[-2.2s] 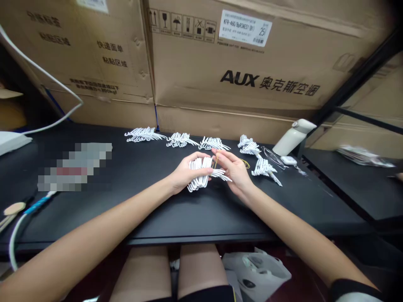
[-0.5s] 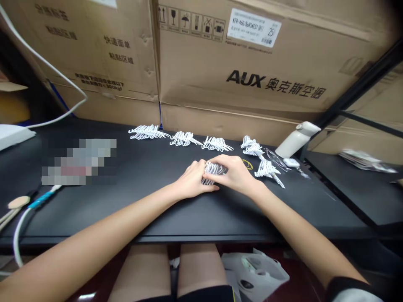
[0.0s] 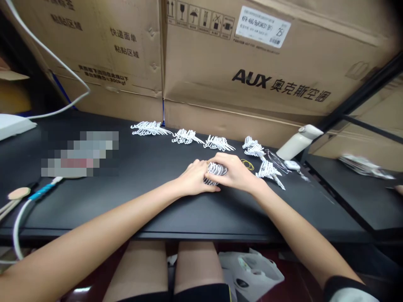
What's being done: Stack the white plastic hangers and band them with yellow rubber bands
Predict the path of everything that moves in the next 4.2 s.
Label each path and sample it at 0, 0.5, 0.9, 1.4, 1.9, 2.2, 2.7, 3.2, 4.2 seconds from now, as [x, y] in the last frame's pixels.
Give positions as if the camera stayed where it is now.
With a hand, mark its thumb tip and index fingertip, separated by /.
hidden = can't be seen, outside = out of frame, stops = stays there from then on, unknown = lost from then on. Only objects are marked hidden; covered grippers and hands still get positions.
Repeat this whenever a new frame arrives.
bundle of white plastic hangers: [215, 172] [215, 171] [217, 168] [212, 161] [213, 160] [211, 160] [213, 164] [211, 163] [218, 163]
left hand: [221, 189]/[215, 174] [219, 188]/[214, 172] [217, 179]/[215, 162] [215, 170]/[211, 163] [214, 166]/[209, 162] [214, 167]/[208, 161] [210, 173]/[210, 166] [210, 166]/[211, 161] [218, 170]/[215, 160]

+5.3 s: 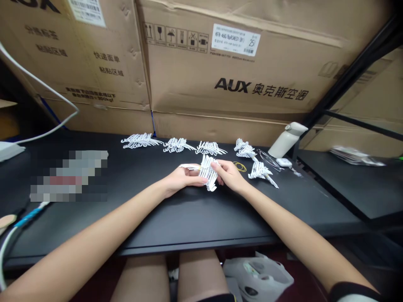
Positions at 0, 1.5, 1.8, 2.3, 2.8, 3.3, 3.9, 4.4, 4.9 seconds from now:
bundle of white plastic hangers: [208, 172] [211, 171] [211, 169] [214, 169] [211, 168] [211, 165] [248, 150] [248, 150] [248, 157]
left hand: [208, 181]/[210, 173] [204, 171]/[204, 171] [203, 172]/[202, 165] [202, 171]/[201, 166] [205, 169]/[201, 178] [203, 167]/[201, 176] [204, 172]/[202, 168] [204, 175]/[202, 175] [204, 175]/[202, 176]
right hand: [212, 164]/[216, 175] [212, 163]/[219, 172] [215, 159]/[221, 171] [216, 156]/[222, 171] [216, 156]/[219, 166] [215, 156]/[206, 164] [250, 146]/[256, 143] [250, 150]/[254, 144] [247, 152]/[248, 149]

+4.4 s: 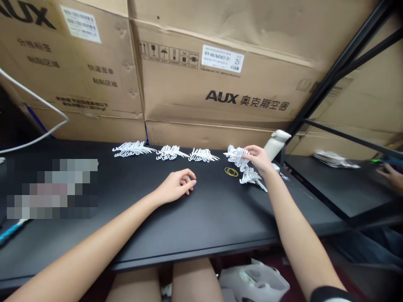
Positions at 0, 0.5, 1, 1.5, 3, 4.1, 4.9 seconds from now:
yellow rubber band: [231, 172] [231, 172] [228, 172] [226, 172] [216, 181] stops
white plastic hanger: hidden hidden hidden hidden [206, 155] [192, 154] [182, 168]
left hand: [197, 182]/[195, 182] [197, 183]/[195, 183] [197, 183]/[195, 183] [197, 183]/[195, 183] [201, 196]/[200, 178] [186, 165]/[185, 157] [186, 164]/[188, 171]
right hand: [241, 157]/[244, 151] [238, 159]/[239, 155] [228, 171]/[228, 169] [230, 176]/[227, 169] [210, 155]/[209, 155] [198, 157]/[196, 159] [217, 160]/[211, 158]

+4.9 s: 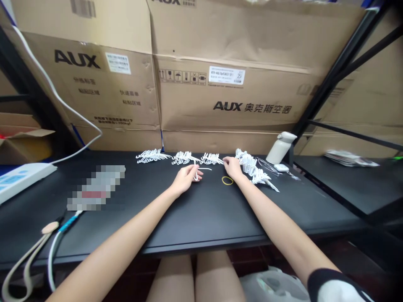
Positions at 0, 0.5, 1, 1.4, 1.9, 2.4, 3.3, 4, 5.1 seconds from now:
white plastic hanger: hidden [223, 159] [229, 155] [204, 163] [201, 166] [198, 171] hidden hidden hidden
white plastic hanger: hidden hidden hidden hidden hidden hidden hidden [224, 160] [202, 164]
left hand: [200, 166]/[202, 172] [200, 165]/[201, 172] [198, 164]/[200, 171] [200, 166]/[199, 166] [200, 166]/[201, 165] [202, 167]/[199, 167] [200, 167]/[201, 170] [199, 165]/[193, 172] [197, 164]/[196, 168]
right hand: [227, 163]/[222, 161] [231, 162]/[227, 160] [236, 157]/[233, 156] [210, 167]/[211, 165] [211, 168]/[211, 165] [209, 171]/[210, 170] [211, 165]/[210, 165] [234, 166]/[229, 166] [209, 169]/[210, 170]

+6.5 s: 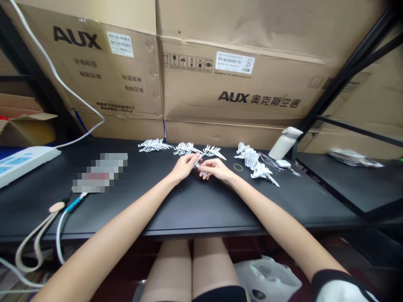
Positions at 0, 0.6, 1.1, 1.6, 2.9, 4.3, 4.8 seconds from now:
white plastic hanger: hidden hidden hidden hidden hidden [229, 156] [220, 146]
right hand: [199, 168]/[199, 173] [198, 167]/[200, 176] [196, 169]/[197, 177] [197, 171]/[196, 175] [197, 170]/[200, 179] [233, 159]/[233, 162] [226, 154]/[224, 153]

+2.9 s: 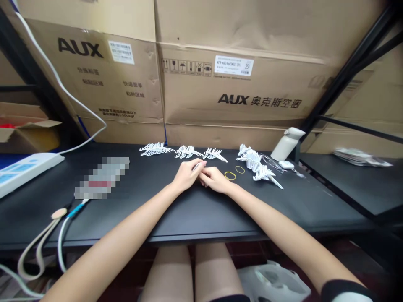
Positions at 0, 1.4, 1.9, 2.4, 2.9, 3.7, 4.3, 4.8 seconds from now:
white plastic hanger: hidden [230, 158] [221, 148] [203, 161] [198, 165] [198, 164] [195, 169] hidden
left hand: [205, 163]/[206, 168] [198, 157]/[199, 168] [196, 156]/[198, 167] [197, 157]/[199, 166] [196, 155]/[198, 162] stops
right hand: [198, 173]/[202, 183] [235, 161]/[235, 164] [227, 156]/[226, 156] [209, 169]/[210, 169] [206, 172]/[205, 172] [206, 171]/[207, 172] [202, 175]/[202, 176] [201, 173]/[202, 175]

